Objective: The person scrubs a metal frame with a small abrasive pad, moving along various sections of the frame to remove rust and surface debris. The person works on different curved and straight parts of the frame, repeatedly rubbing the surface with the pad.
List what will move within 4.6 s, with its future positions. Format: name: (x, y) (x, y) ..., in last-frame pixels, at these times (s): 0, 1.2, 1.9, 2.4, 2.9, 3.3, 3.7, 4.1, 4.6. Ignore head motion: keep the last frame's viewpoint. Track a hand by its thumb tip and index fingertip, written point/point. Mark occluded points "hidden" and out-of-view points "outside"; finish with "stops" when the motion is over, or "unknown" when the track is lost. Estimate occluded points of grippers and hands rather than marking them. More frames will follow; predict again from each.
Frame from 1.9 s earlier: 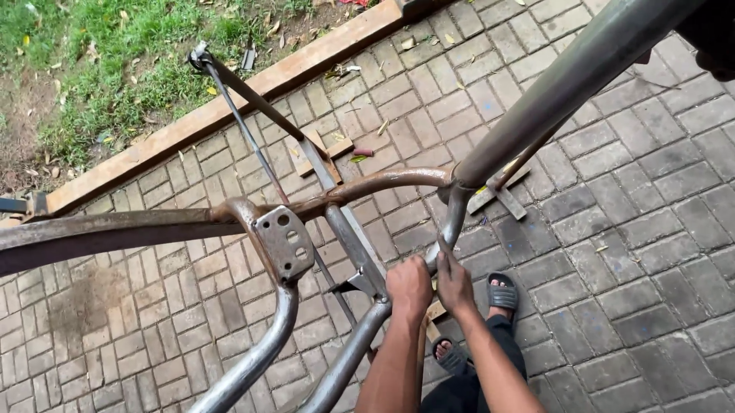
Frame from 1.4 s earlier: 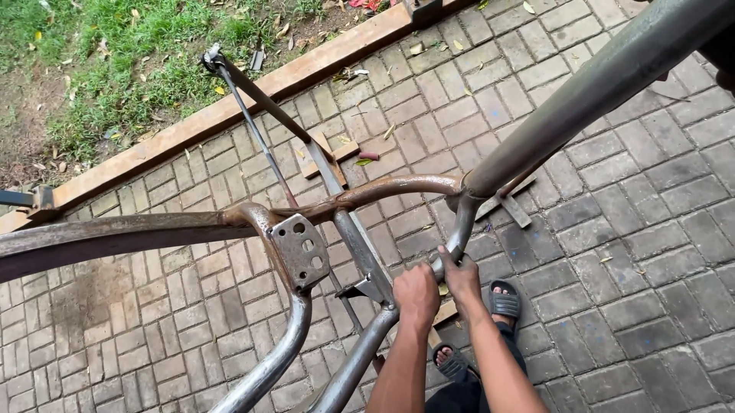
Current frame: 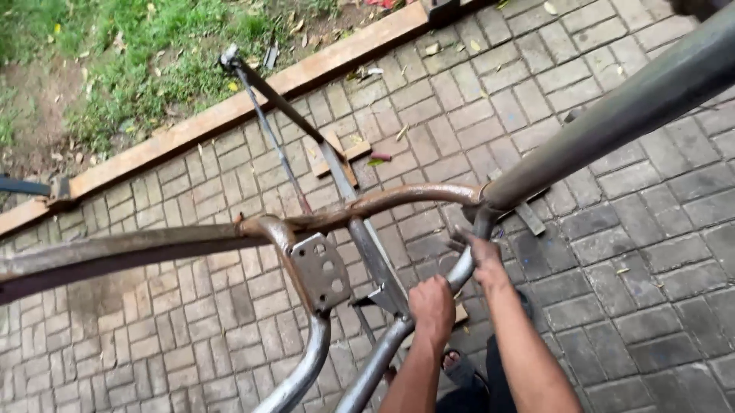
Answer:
small grey abrasive pad: (457, 244) (457, 251) (453, 255) (451, 277) (459, 242) (457, 248) (463, 244) (462, 243) (471, 238)
left hand: (444, 295)/(438, 289) (439, 289)/(437, 288) (440, 290)/(441, 292) (444, 291)/(441, 289) (443, 294)/(441, 292) (444, 288)/(444, 288) (444, 287)/(442, 286) (444, 287)/(444, 287) (445, 280)/(446, 280)
right hand: (448, 224)/(457, 236) (456, 246)/(466, 250) (446, 234)/(454, 243) (441, 256)/(447, 268) (456, 225)/(461, 232) (446, 234)/(458, 247) (460, 239)/(476, 248) (459, 229)/(471, 237) (459, 218)/(479, 220)

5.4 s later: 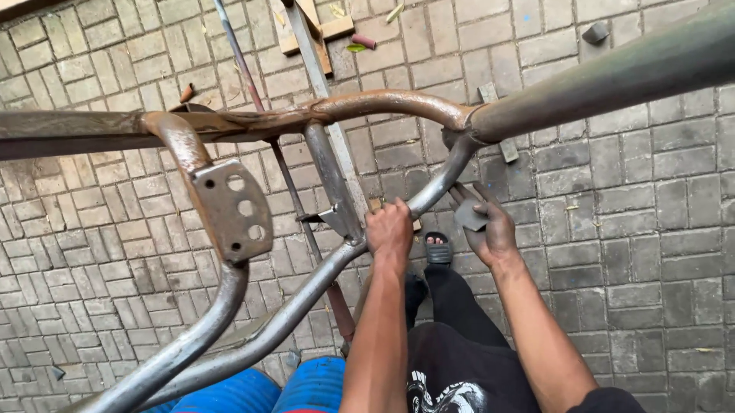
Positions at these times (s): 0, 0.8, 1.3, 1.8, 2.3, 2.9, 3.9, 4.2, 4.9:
small grey abrasive pad: (471, 215) (482, 186) (447, 199) (450, 188) (438, 209) (439, 207) (426, 221) (424, 221) (424, 234)
right hand: (470, 210)/(473, 183) (480, 179)/(492, 174) (446, 200)/(442, 192) (458, 196)/(444, 178) (439, 222)/(427, 194) (436, 211)/(421, 195) (437, 238)/(419, 212) (434, 239)/(415, 210) (436, 252)/(417, 226)

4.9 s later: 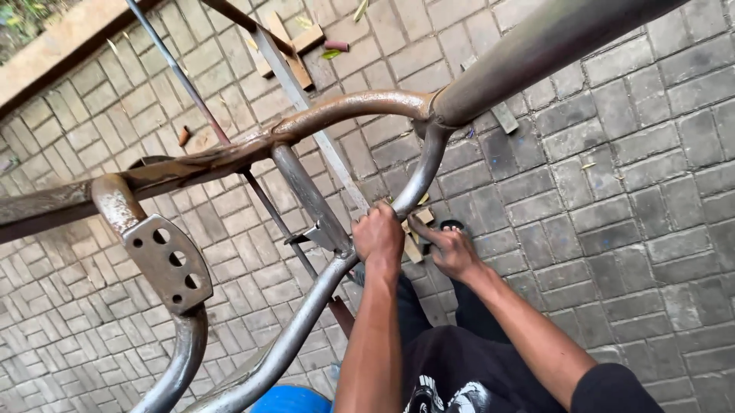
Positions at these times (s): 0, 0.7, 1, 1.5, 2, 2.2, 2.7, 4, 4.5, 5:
small grey abrasive pad: (418, 229) (476, 268) (451, 286) (354, 295) (354, 302) (353, 306) (318, 333) hidden outside outside
left hand: (387, 220)/(384, 214) (401, 273)/(381, 238) (300, 396)/(280, 365) (213, 403)/(206, 395) outside/(200, 404) outside/(199, 402) (215, 394)/(206, 385) outside outside outside
right hand: (434, 245)/(408, 222) (476, 273)/(460, 249) (439, 289)/(434, 275) (341, 294)/(339, 293) (338, 301)/(336, 301) (339, 302)/(336, 303) (305, 335)/(297, 336) outside outside outside/(146, 406)

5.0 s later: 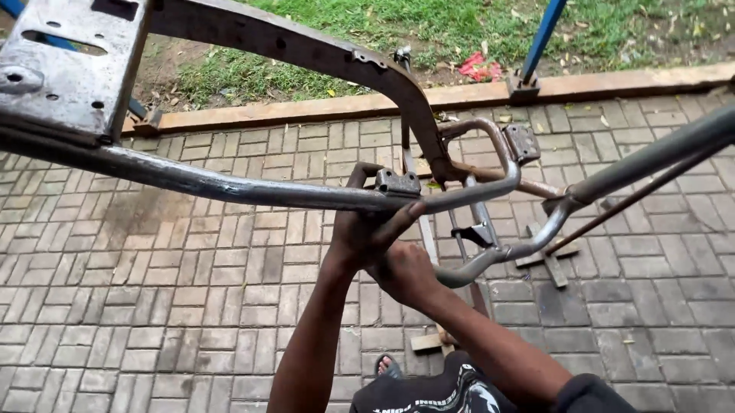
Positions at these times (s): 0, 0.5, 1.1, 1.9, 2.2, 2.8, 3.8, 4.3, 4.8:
left hand: (421, 205)/(393, 177) (415, 206)/(404, 191) (404, 210)/(407, 202) (235, 154)/(279, 155) (255, 162)/(281, 187) (253, 163)/(281, 185) (379, 181)/(362, 181) (387, 184)/(392, 199) (382, 182)/(392, 215)
right hand: (368, 262)/(383, 253) (358, 283)/(385, 257) (355, 279)/(385, 245) (358, 283)/(379, 249) (346, 206)/(374, 207) (365, 256)/(378, 247) (456, 188)/(445, 177) (444, 196)/(426, 187) (501, 187)/(492, 168)

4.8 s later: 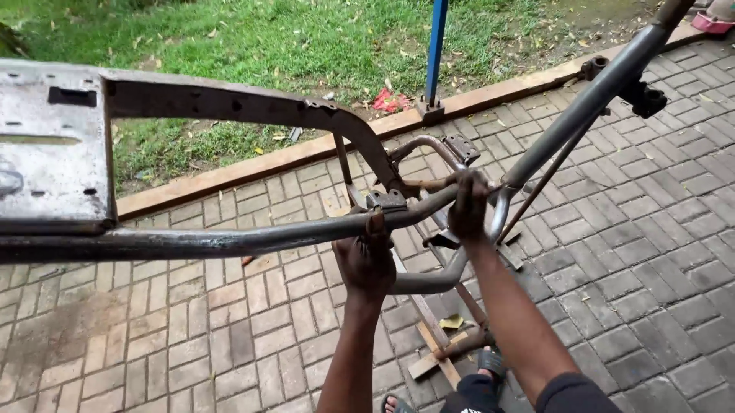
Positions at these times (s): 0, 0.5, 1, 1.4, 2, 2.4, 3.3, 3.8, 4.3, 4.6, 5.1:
small grey abrasive pad: hidden hidden hidden hidden hidden hidden (456, 199) (480, 192) (485, 252) (489, 253) (485, 243)
left hand: (374, 207)/(386, 237) (374, 206)/(392, 238) (370, 212)/(388, 234) (368, 213)/(384, 229) (350, 214)/(368, 219) (349, 215)/(365, 222) (358, 230)/(370, 242) (395, 231)/(347, 242) (395, 232)/(362, 261) (394, 236)/(338, 251) (378, 265)/(363, 277)
right hand: (465, 187)/(453, 174) (469, 183)/(460, 173) (448, 198)/(429, 198) (443, 201)/(418, 199) (444, 208)/(429, 200) (466, 188)/(449, 189) (452, 205)/(444, 194) (488, 204)/(466, 178) (482, 256)/(475, 237) (494, 252)/(480, 243) (481, 241)/(479, 241)

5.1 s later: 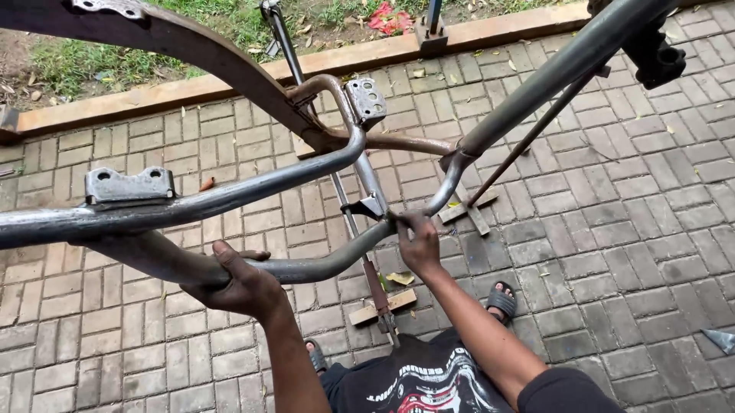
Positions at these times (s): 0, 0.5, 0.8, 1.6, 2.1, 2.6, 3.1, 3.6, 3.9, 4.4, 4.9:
small grey abrasive pad: (402, 223) (397, 220) (397, 222) (399, 239) (404, 238) (399, 242) (399, 240) (399, 239) (399, 231) (389, 218) (391, 219)
left hand: (211, 249)/(192, 261) (216, 254)/(200, 261) (216, 250)/(201, 259) (221, 245)/(208, 253) stops
right hand: (397, 220)/(395, 220) (395, 231)/(398, 227) (390, 233)/(396, 227) (387, 237)/(391, 238) (394, 235)/(398, 236) (388, 239)/(392, 245) (387, 239)/(392, 240) (388, 240)/(391, 242) (387, 234)/(387, 229) (383, 229)/(381, 225) (384, 227)/(380, 224)

